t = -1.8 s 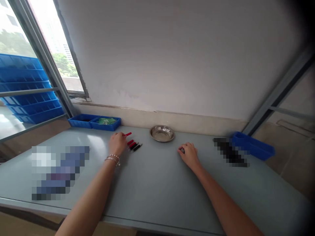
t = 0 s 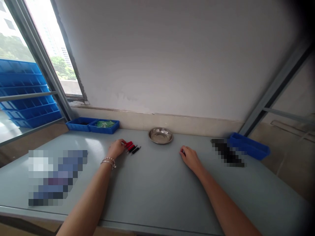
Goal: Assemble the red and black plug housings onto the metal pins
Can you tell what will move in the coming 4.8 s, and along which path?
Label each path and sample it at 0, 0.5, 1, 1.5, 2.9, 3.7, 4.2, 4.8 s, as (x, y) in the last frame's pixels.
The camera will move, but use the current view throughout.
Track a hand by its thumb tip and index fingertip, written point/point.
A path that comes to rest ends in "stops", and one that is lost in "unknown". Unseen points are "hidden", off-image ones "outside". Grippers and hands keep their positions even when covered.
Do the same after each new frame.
black plug housing: (135, 150) (135, 150) (136, 148) (136, 149) (167, 154) (166, 155) (164, 155) (166, 158)
left hand: (125, 145)/(126, 144) (136, 146)/(134, 145) (136, 151)/(135, 149) (133, 152)/(132, 152) (163, 156)/(161, 157) (162, 154)/(159, 162) (163, 154)/(154, 161) (164, 155)/(157, 164)
right hand: (181, 152)/(180, 153) (181, 152)/(181, 153) (181, 152)/(181, 153) (181, 152)/(181, 154) (172, 148)/(176, 160) (170, 150)/(172, 155) (170, 154)/(173, 156) (169, 151)/(177, 156)

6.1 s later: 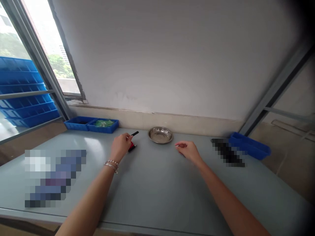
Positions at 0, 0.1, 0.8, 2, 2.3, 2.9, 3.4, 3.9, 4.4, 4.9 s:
black plug housing: (132, 149) (132, 149) (132, 149) (135, 147) (135, 146) (135, 147) (156, 153) (163, 155) stops
black plug housing: (134, 134) (133, 134) (127, 142) hidden hidden hidden (128, 143) stops
left hand: (131, 137)/(131, 139) (129, 137)/(129, 140) (123, 144)/(122, 146) (137, 149)/(136, 148) (135, 149)/(135, 147) (134, 148)/(133, 149) (155, 154)/(155, 153) (162, 159)/(161, 156) (161, 156)/(160, 158) (163, 155)/(161, 159)
right hand: (176, 148)/(174, 146) (177, 147)/(174, 146) (178, 150)/(179, 151) (181, 150)/(181, 152) (179, 150)/(181, 150) (180, 151)/(180, 152) (168, 150)/(169, 153) (166, 151)/(171, 160) (166, 151)/(169, 157) (167, 151)/(170, 157)

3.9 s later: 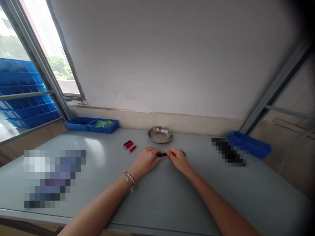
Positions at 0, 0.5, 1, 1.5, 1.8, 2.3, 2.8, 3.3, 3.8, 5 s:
black plug housing: (162, 155) (162, 153) (163, 153) (163, 153) (162, 153) (163, 153) (164, 154) (156, 145) (128, 137) (125, 140)
left hand: (162, 158)/(161, 155) (161, 155)/(160, 158) (162, 155)/(161, 158) (161, 155)/(160, 156) (161, 155)/(160, 156) (161, 155)/(161, 157) (162, 155)/(161, 158) (155, 147)/(153, 154) (126, 139)/(126, 141) (126, 141)/(127, 141)
right hand: (166, 150)/(171, 159) (165, 151)/(169, 156) (166, 150)/(170, 157) (166, 150)/(171, 157) (165, 150)/(169, 158) (166, 153)/(169, 155) (166, 150)/(170, 154) (171, 150)/(174, 150) (174, 148)/(173, 148) (177, 150)/(177, 149)

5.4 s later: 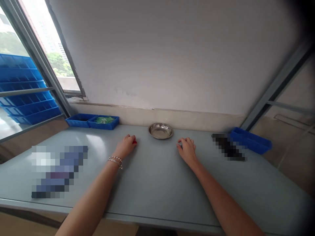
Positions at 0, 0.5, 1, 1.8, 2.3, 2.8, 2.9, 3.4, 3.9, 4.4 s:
red plug housing: (135, 142) (139, 143) (162, 152) (159, 147) (159, 147) (163, 150) stops
small metal pin: hidden hidden hidden (185, 151) (185, 150) (178, 149) (171, 149) (169, 150) stops
left hand: (135, 144)/(135, 142) (139, 143)/(139, 145) (162, 155)/(164, 152) (159, 150)/(158, 150) (158, 149)/(158, 148) (163, 152)/(162, 150) stops
right hand: (179, 144)/(178, 143) (176, 143)/(175, 142) (165, 148)/(169, 157) (184, 143)/(189, 143) (185, 151)/(188, 150) (176, 150)/(178, 150) (171, 150)/(173, 150) (169, 150)/(171, 149) (168, 151)/(168, 150) (167, 148)/(173, 157)

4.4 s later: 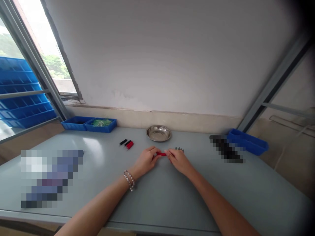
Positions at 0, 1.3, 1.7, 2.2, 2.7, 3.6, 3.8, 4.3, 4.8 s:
red plug housing: (162, 154) (161, 154) (161, 155) (157, 152) (154, 143) (155, 143) (155, 144) (153, 147) (143, 149)
small metal pin: (166, 154) (165, 154) (166, 155) (161, 151) (159, 142) (158, 143) (158, 144) (156, 146) (145, 148)
left hand: (160, 155)/(161, 155) (159, 154)/(160, 154) (158, 154)/(160, 154) (155, 152)/(154, 152) (151, 148)/(150, 147) (153, 148)/(154, 145) (154, 149)/(154, 147) (149, 148)/(149, 149) (138, 151)/(139, 152)
right hand: (165, 151)/(171, 160) (166, 154)/(168, 160) (165, 154)/(170, 161) (182, 142)/(184, 143) (185, 149)/(188, 150) (183, 151)/(185, 152) (183, 151)/(185, 152) (181, 151)/(185, 154) (179, 150)/(184, 152)

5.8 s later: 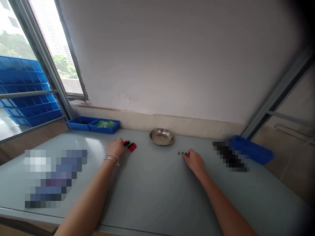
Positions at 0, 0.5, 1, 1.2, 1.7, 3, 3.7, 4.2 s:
red plug housing: (133, 148) (133, 148) (135, 146) (136, 146) (140, 147) (164, 157) stops
small metal pin: (187, 154) (188, 155) (187, 151) (187, 149) (182, 150) (170, 157) stops
left hand: (121, 145)/(123, 145) (126, 143)/(125, 142) (136, 149)/(135, 148) (134, 148)/(134, 147) (137, 148)/(138, 150) (161, 158)/(164, 159) stops
right hand: (184, 154)/(187, 156) (187, 156)/(187, 157) (186, 150)/(187, 151) (185, 150)/(186, 151) (181, 151)/(182, 152) (168, 158)/(169, 157) (169, 157)/(171, 166) (168, 157)/(173, 167)

